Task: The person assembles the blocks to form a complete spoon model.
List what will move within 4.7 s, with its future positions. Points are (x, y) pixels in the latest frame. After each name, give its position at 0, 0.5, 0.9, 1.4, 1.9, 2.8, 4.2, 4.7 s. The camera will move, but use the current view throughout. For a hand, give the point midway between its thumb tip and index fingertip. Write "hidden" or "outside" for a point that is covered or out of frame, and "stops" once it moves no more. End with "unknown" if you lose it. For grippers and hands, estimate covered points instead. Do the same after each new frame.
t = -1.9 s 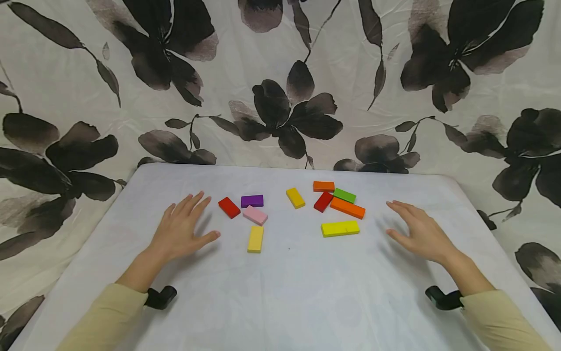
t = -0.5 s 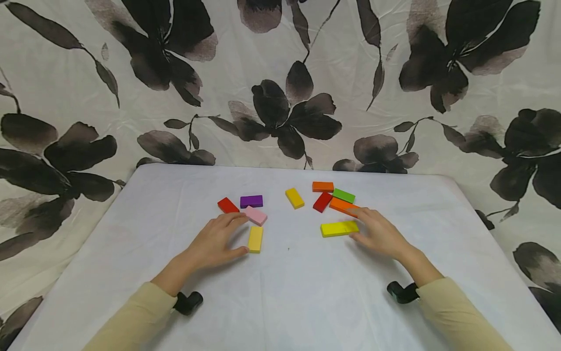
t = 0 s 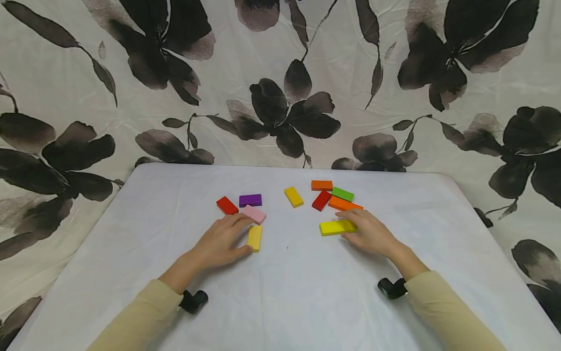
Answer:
long bright yellow block: (338, 227) (338, 228) (338, 228) (336, 228) (331, 229) (317, 241) (315, 244) (312, 245)
right hand: (330, 225) (328, 226) (328, 226) (327, 226) (323, 227) (308, 241) (309, 245) (306, 250)

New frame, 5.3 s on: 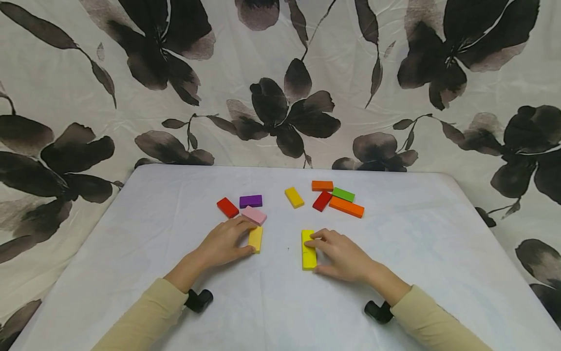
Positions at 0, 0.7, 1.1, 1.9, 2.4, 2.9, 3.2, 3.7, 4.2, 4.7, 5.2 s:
pale yellow block: (255, 239) (255, 239) (255, 239) (255, 239) (255, 239) (253, 238) (254, 236) (254, 237) (259, 233) (276, 224) (292, 221)
left hand: (248, 237) (248, 237) (248, 237) (247, 238) (248, 241) (247, 241) (244, 241) (241, 239) (244, 234) (262, 224) (279, 220)

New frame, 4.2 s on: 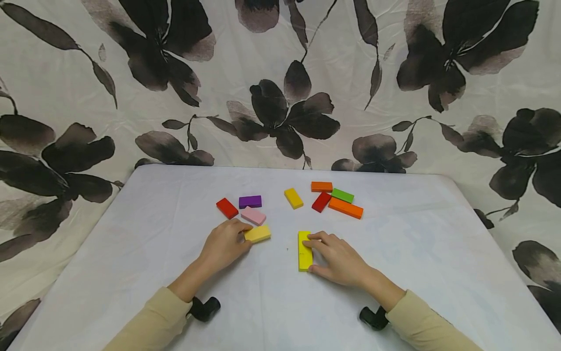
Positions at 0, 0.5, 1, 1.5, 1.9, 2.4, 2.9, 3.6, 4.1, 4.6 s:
pale yellow block: (258, 234) (276, 225) (291, 222) (302, 224) stops
left hand: (243, 235) (261, 225) (278, 221) (288, 223) stops

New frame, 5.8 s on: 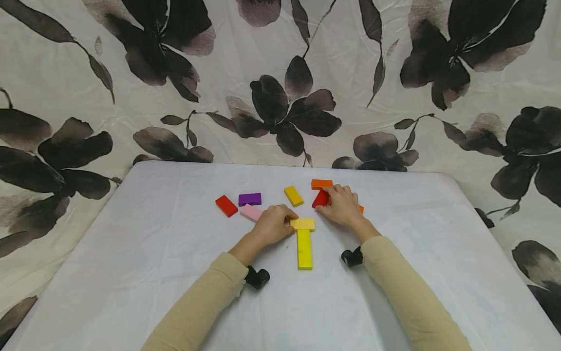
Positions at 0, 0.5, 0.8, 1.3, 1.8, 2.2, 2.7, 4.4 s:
red block: (322, 199) (323, 200) (321, 204) (319, 216) (319, 231) (316, 250) (312, 274) (306, 284)
right hand: (311, 197) (313, 199) (312, 203) (308, 216) (307, 232) (304, 250) (301, 272) (294, 283)

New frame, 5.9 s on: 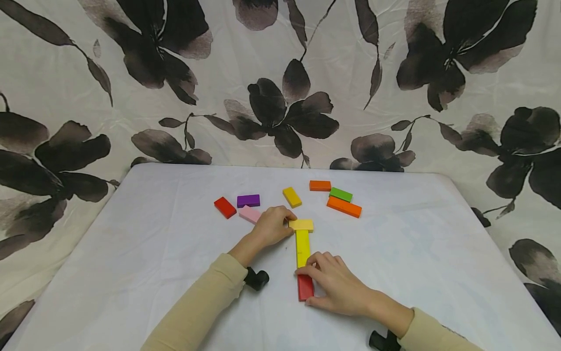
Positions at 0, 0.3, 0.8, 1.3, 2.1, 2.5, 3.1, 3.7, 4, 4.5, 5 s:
left hand: (287, 224) (287, 224) (287, 225) (291, 237) (297, 249) stops
right hand: (292, 286) (293, 285) (304, 263) (318, 236) (332, 200) (335, 192) (333, 191) (334, 193) (335, 193) (336, 192) (337, 203)

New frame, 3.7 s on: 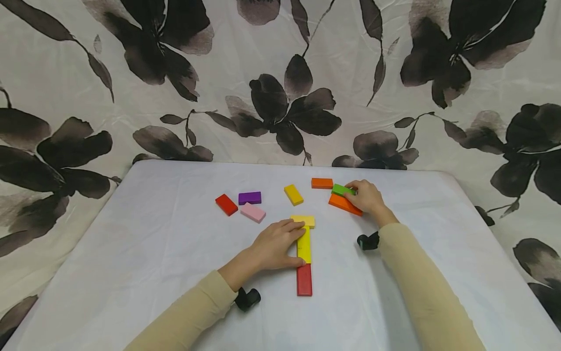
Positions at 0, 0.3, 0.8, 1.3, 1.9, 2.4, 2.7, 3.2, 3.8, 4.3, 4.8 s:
green block: (344, 191) (344, 190) (345, 189) (344, 200) (339, 231) (337, 269) (333, 285) (328, 305) (321, 312) (319, 313) (315, 314)
right hand: (336, 190) (337, 190) (338, 189) (339, 200) (334, 233) (332, 269) (328, 285) (322, 305) (313, 306) (311, 306) (305, 313)

